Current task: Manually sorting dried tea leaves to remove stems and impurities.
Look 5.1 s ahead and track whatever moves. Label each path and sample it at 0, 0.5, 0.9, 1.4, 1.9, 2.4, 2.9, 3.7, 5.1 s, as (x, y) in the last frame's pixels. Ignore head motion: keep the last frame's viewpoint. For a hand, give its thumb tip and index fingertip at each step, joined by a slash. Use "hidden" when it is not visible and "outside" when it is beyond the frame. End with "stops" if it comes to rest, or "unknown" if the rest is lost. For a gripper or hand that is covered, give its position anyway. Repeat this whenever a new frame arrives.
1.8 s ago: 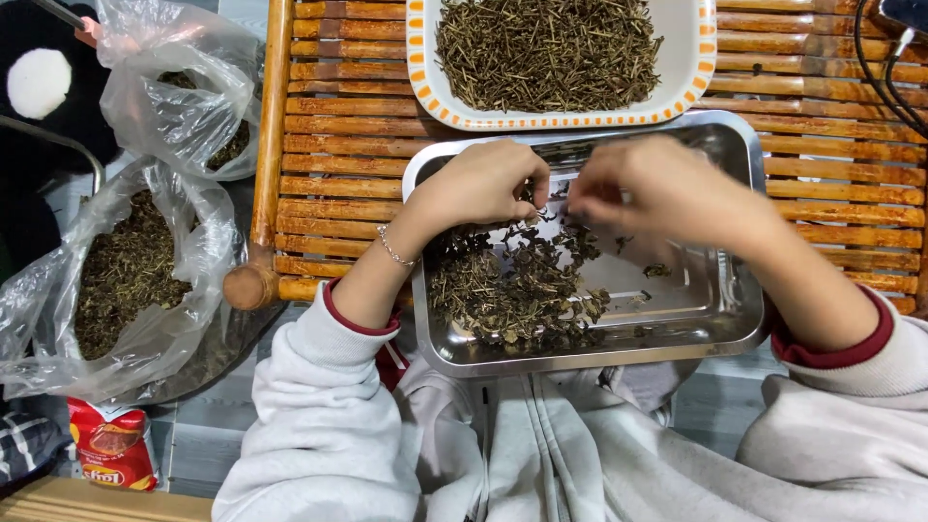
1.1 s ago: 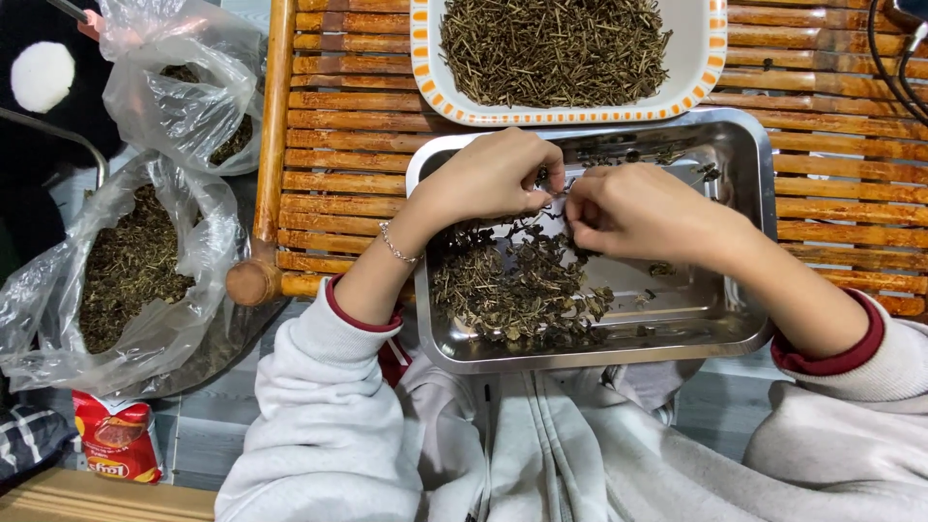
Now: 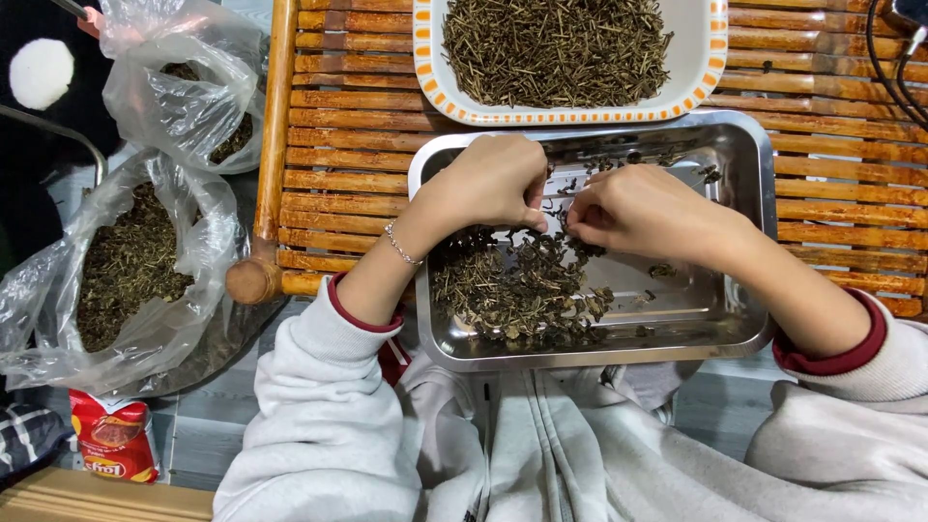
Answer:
small dried tea sprig: hidden hidden hidden hidden (580, 200) (604, 161) (596, 154) hidden hidden
left hand: (544, 225)/(528, 213) (541, 217)/(533, 212) (536, 228)/(537, 215) (524, 222)/(530, 224) (551, 212)/(562, 223) (590, 165)/(600, 163) (600, 150)/(604, 141) (593, 152)/(581, 178) (568, 136)/(565, 145)
right hand: (577, 232)/(582, 231) (584, 225)/(583, 219) (573, 225)/(571, 217) (566, 228)/(576, 218) (589, 190)/(587, 180) (622, 170)/(601, 137) (593, 174)/(583, 149) (631, 55)/(633, 68) (647, 63)/(644, 69)

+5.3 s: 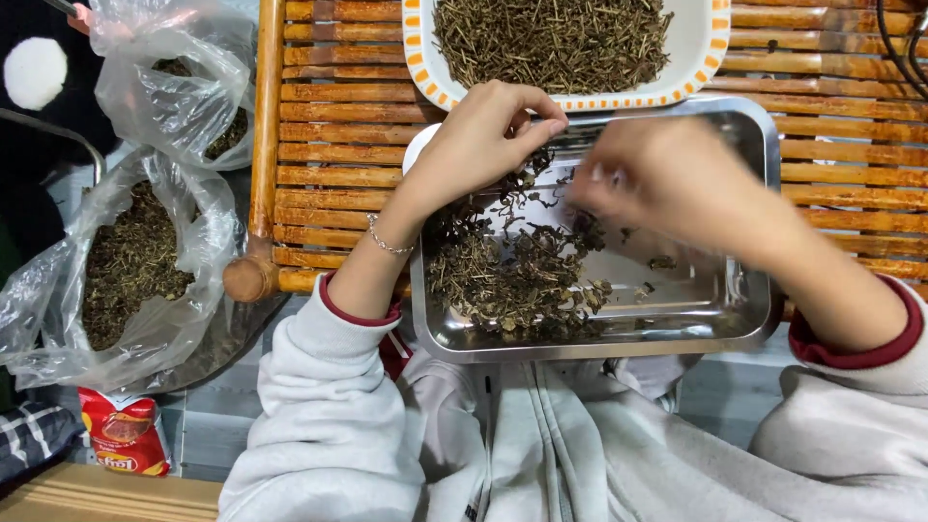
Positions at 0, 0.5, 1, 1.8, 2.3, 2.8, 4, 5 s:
thin dried tea stem: hidden hidden hidden hidden hidden hidden (609, 168) (593, 126)
left hand: (563, 126)/(560, 132) (564, 175)/(569, 167) (567, 114)/(570, 118) (573, 132)/(573, 133) (587, 152)/(586, 155) (567, 138)/(563, 127) (597, 175)/(604, 167) (584, 132)/(584, 129)
right hand: (570, 194)/(584, 186) (573, 234)/(579, 232) (649, 40)/(643, 32) (689, 158)/(684, 158) (652, 84)/(648, 92) (709, 143)/(703, 150) (619, 171)/(618, 188) (662, 152)/(660, 138)

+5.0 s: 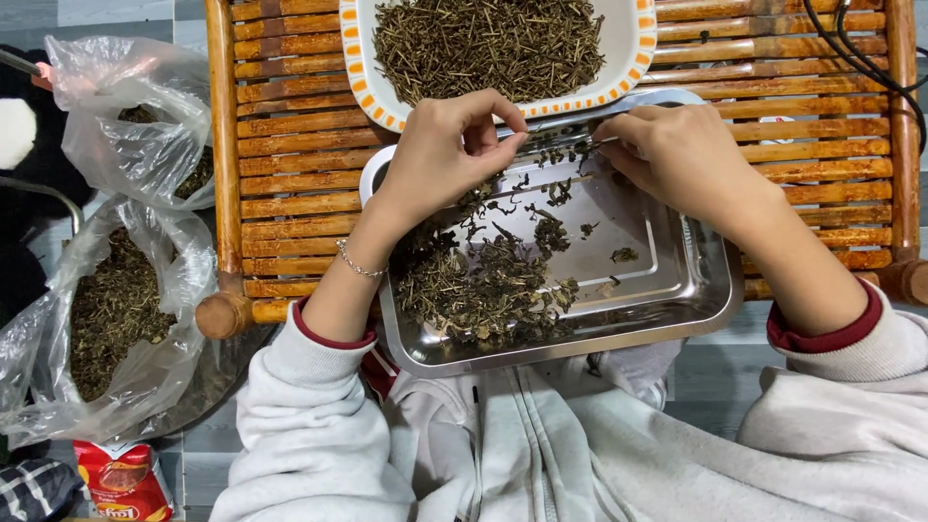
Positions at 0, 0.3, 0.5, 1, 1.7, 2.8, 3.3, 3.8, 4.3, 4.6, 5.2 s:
pile of dried tea leaves mixed with stems: (480, 286) (480, 286) (480, 286) (480, 286) (480, 286) (480, 286) (480, 286) (480, 286) (458, 279) (518, 201) (519, 232)
thin dried tea stem: (528, 133) (528, 122) (530, 113) hidden hidden hidden hidden hidden hidden hidden hidden
left hand: (520, 140)/(519, 138) (521, 133)/(519, 127) (519, 123)/(518, 121) (468, 85)/(463, 83) (459, 79)/(459, 75) (527, 148)/(520, 119) (509, 148)/(515, 110) (508, 141)/(509, 108) (510, 146)/(505, 111) (511, 142)/(507, 109) (512, 127)/(508, 107)
right hand: (607, 150)/(604, 136) (608, 152)/(611, 149) (604, 166)/(612, 157) (616, 165)/(611, 172) (617, 146)/(613, 143) (625, 52)/(600, 56) (611, 43)/(635, 57) (598, 292)/(570, 279) (487, 324)/(436, 322) (488, 310)/(451, 292) (538, 192)/(530, 178)

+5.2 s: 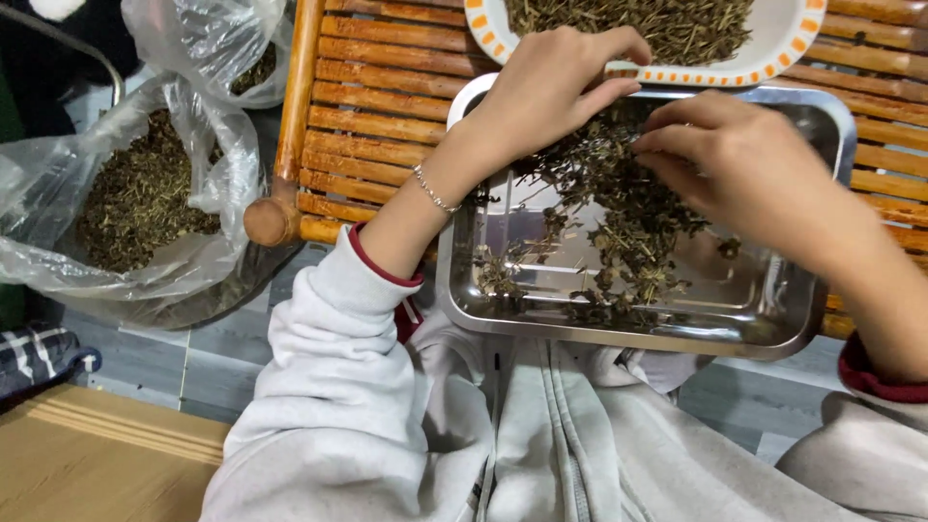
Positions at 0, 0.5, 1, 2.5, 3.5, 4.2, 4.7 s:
pile of dried tea leaves mixed with stems: (616, 203) (639, 199) stops
left hand: (636, 84)/(640, 60) (645, 71)/(652, 67) (671, 73)/(674, 83) (665, 77)/(645, 59) outside (648, 32)/(681, 77) (655, 47)/(681, 89)
right hand: (645, 164)/(640, 146) (608, 157)/(609, 146) (659, 111)/(652, 116) (641, 106)/(641, 104) (613, 182)/(614, 169) (665, 103)/(660, 100) (671, 88)/(666, 76)

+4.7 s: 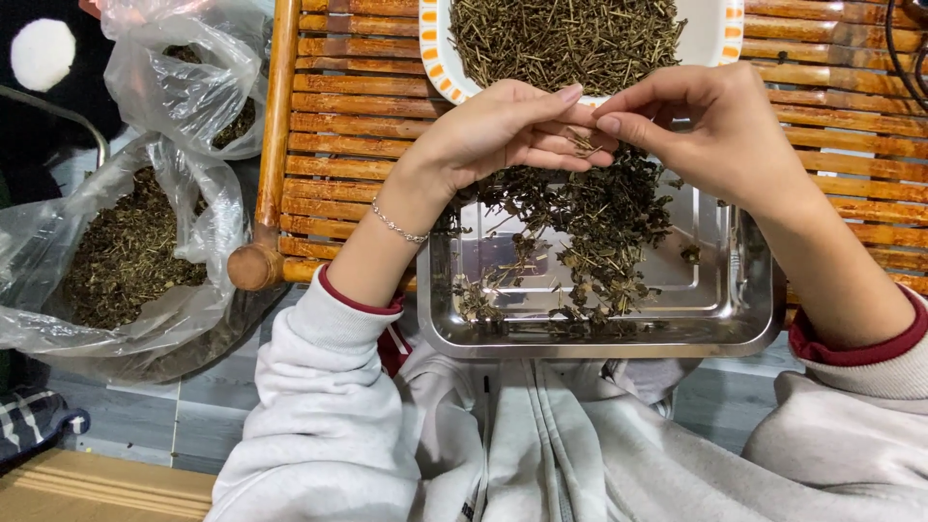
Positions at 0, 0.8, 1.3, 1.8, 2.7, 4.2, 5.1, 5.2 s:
small bunch of tea stems: (583, 144) (586, 151) (583, 145) (585, 124) (575, 109) hidden hidden hidden
small dried tea leaf on a stalk: hidden hidden hidden hidden hidden (588, 22) (572, 36) (570, 36)
left hand: (581, 91)/(613, 122) (582, 94)/(618, 118) (581, 99)/(614, 113) (581, 108)/(616, 85) (571, 117)/(601, 63) (565, 46)/(579, 13) (568, 50)/(565, 52) (568, 53)/(564, 53)
right hand: (604, 122)/(599, 113) (609, 153)/(598, 130) (623, 139)/(627, 135) (618, 144)/(622, 137) (592, 106)/(588, 92) (589, 29)/(590, 50) (574, 34)/(572, 45) (573, 36)/(567, 42)

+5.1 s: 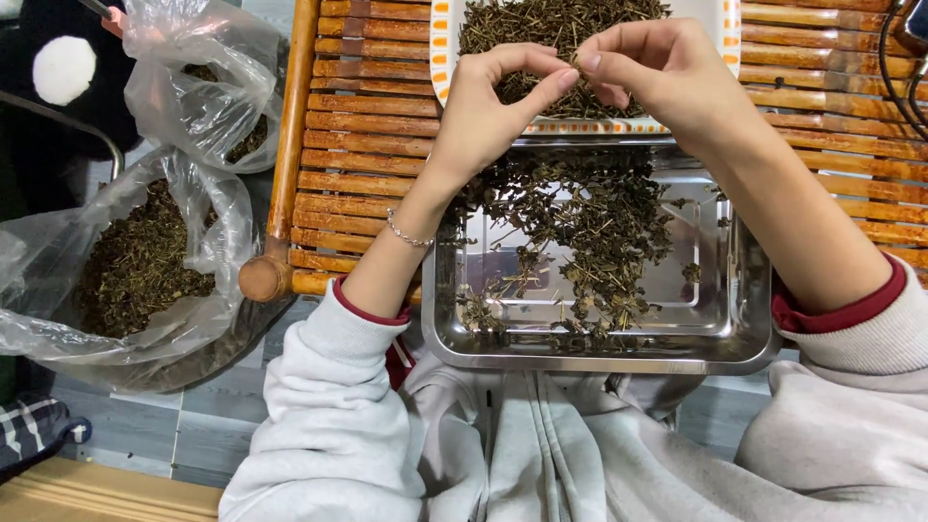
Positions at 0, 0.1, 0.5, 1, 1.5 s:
small dried tea leaf on a stalk: (576, 64) (574, 64) (573, 74) (583, 74) (602, 73)
right hand: (578, 62)/(575, 72) (577, 64)/(571, 70) (576, 81)/(572, 81) (591, 74)/(585, 76) (607, 79)/(599, 77)

